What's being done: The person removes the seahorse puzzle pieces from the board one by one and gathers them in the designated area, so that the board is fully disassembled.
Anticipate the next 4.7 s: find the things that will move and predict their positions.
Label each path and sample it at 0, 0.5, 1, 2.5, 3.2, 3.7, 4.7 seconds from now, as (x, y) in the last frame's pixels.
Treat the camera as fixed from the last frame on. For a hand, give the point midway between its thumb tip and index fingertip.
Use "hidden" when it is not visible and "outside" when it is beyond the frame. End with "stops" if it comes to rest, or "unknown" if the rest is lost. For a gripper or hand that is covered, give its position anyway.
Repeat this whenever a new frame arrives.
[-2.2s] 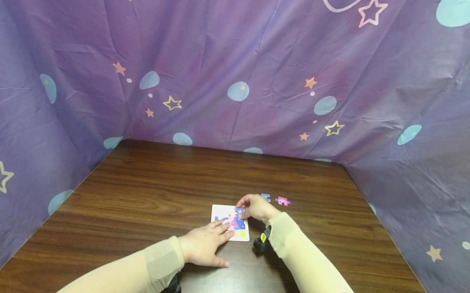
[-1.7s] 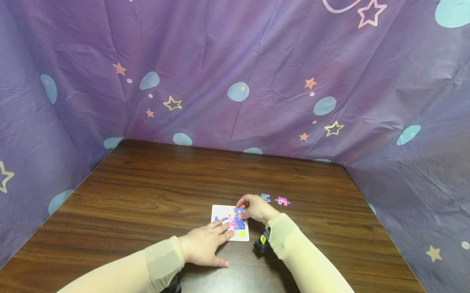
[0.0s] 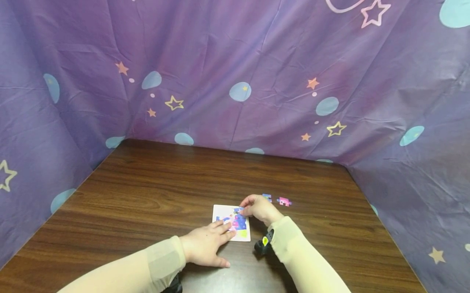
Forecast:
dark blue corner puzzle piece: (239, 211) (242, 206) (264, 201) (303, 205) stops
right hand: (247, 209) (250, 204) (271, 198) (310, 203) (310, 201) (262, 194) (242, 210)

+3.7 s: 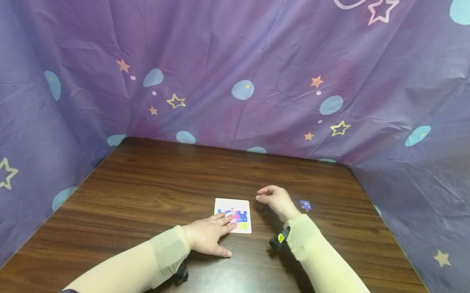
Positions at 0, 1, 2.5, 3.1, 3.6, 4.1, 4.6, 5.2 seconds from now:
right hand: (264, 194) (244, 210) (231, 212) stops

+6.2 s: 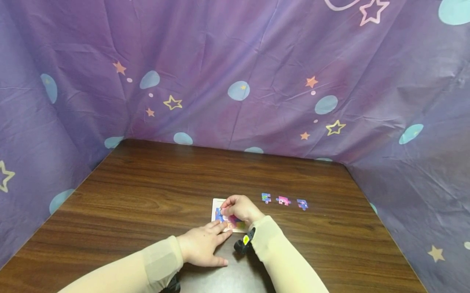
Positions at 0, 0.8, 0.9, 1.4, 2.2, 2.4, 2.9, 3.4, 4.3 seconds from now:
blue and white puzzle piece: (220, 214) (219, 213) (219, 214) (220, 210) (246, 201) (254, 201) (266, 209) (266, 211) hidden
right hand: (229, 210) (229, 212) (229, 211) (229, 206) (254, 198) (264, 200) (275, 206) (275, 210) (248, 205)

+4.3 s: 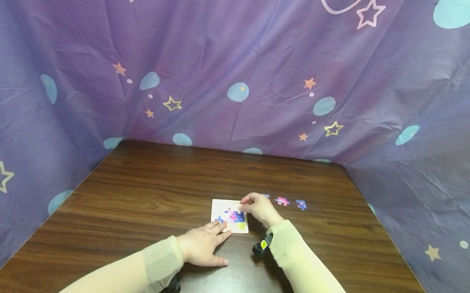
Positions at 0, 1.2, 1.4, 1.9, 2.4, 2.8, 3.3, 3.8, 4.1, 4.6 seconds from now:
right hand: (247, 205) (237, 212) stops

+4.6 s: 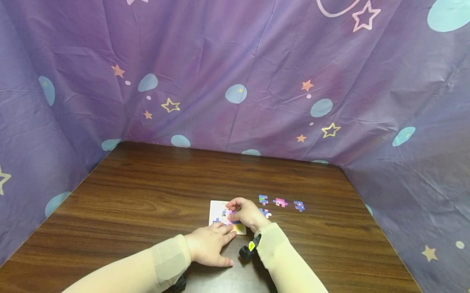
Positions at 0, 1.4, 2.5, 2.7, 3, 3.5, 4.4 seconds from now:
pink and white puzzle piece: (228, 215) (229, 216) (229, 216) (228, 215) (228, 215) (228, 214) (247, 206)
right hand: (234, 212) (236, 210) (235, 209) (234, 209) (234, 209) (233, 209) (254, 200)

